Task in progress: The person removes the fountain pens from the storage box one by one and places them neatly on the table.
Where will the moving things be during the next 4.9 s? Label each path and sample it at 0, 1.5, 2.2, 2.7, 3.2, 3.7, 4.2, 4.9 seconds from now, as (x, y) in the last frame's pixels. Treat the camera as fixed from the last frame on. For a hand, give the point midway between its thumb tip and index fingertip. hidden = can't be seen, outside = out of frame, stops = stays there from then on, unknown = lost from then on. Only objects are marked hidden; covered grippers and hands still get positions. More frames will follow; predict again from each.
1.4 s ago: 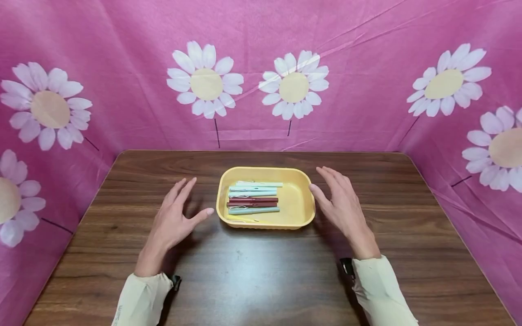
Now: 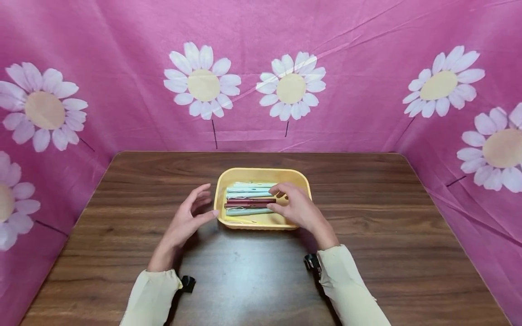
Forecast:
light blue fountain pen: (250, 211) (250, 213) (250, 209) (255, 204) (263, 197) (273, 193) (282, 190) (296, 186)
right hand: (273, 201) (261, 215) (263, 212) (268, 208) (277, 201) (288, 198) (298, 194) (312, 190)

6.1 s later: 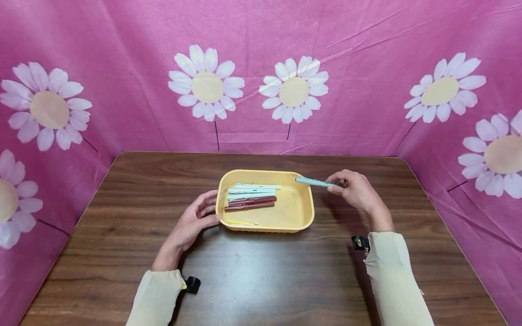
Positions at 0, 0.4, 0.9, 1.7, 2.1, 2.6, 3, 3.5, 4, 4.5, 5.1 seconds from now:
light blue fountain pen: (318, 183) (323, 183) (330, 183) (332, 191) (334, 191) (334, 194) (330, 193) (337, 194) stops
right hand: (334, 187) (340, 186) (347, 186) (347, 194) (348, 195) (348, 194) (347, 190) (350, 181) (338, 178) (331, 176) (309, 180)

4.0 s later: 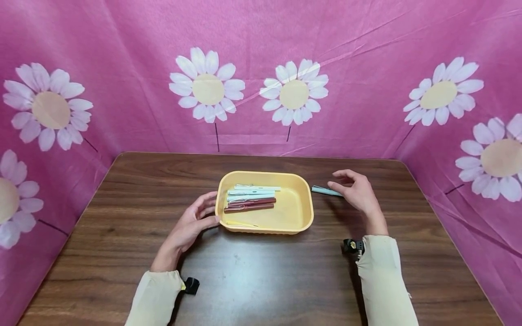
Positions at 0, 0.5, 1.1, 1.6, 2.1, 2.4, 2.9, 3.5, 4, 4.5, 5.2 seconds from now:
yellow fountain pen: (247, 225) (247, 225) (247, 225) (247, 225) (247, 225) (247, 225) (247, 225) (247, 224) (248, 224) (251, 219) (257, 212)
right hand: (338, 180) (332, 178) (309, 182) (287, 191) (270, 201) (261, 209) (254, 220) (256, 225) (256, 227) (254, 222) (259, 214)

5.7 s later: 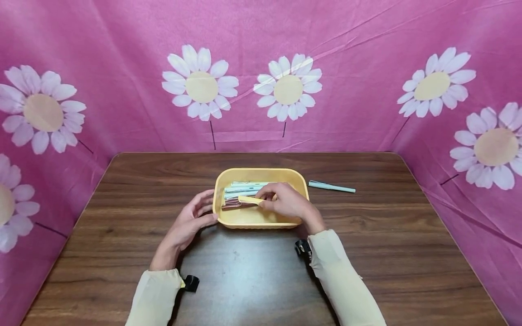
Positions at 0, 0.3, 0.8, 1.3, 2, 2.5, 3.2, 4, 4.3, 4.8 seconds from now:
yellow fountain pen: (259, 202) (268, 195) (281, 187) (295, 184) (308, 184) (317, 184) (325, 187) (329, 192) stops
right hand: (262, 204) (272, 198) (286, 190) (301, 186) (313, 187) (322, 187) (331, 189) (335, 192) stops

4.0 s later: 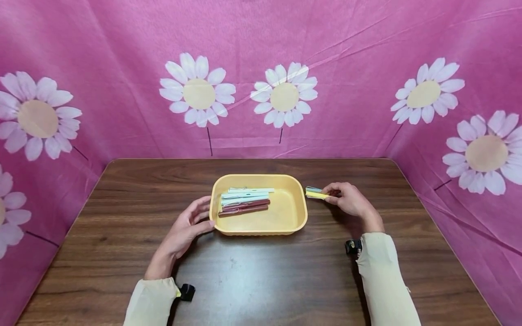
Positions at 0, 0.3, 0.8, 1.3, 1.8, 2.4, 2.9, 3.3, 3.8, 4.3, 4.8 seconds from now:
right hand: (331, 197) (332, 198) (329, 199) (328, 195) (323, 190) (305, 185) (293, 189) (278, 193) (263, 202) (255, 210) (252, 218)

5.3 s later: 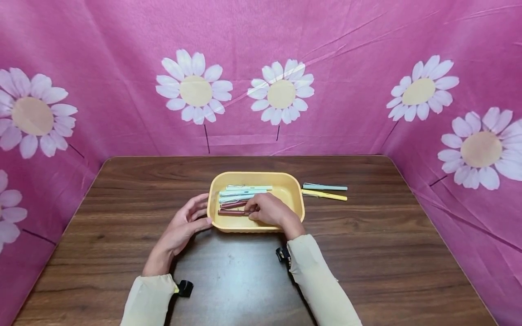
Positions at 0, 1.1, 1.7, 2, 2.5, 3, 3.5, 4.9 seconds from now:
dark red fountain pen: (243, 214) (246, 204) (253, 195) (262, 189) (275, 186) (287, 183) (297, 181) (314, 187)
right hand: (251, 216) (253, 205) (264, 198) (274, 192) (287, 189) (301, 186) (312, 184) (330, 190)

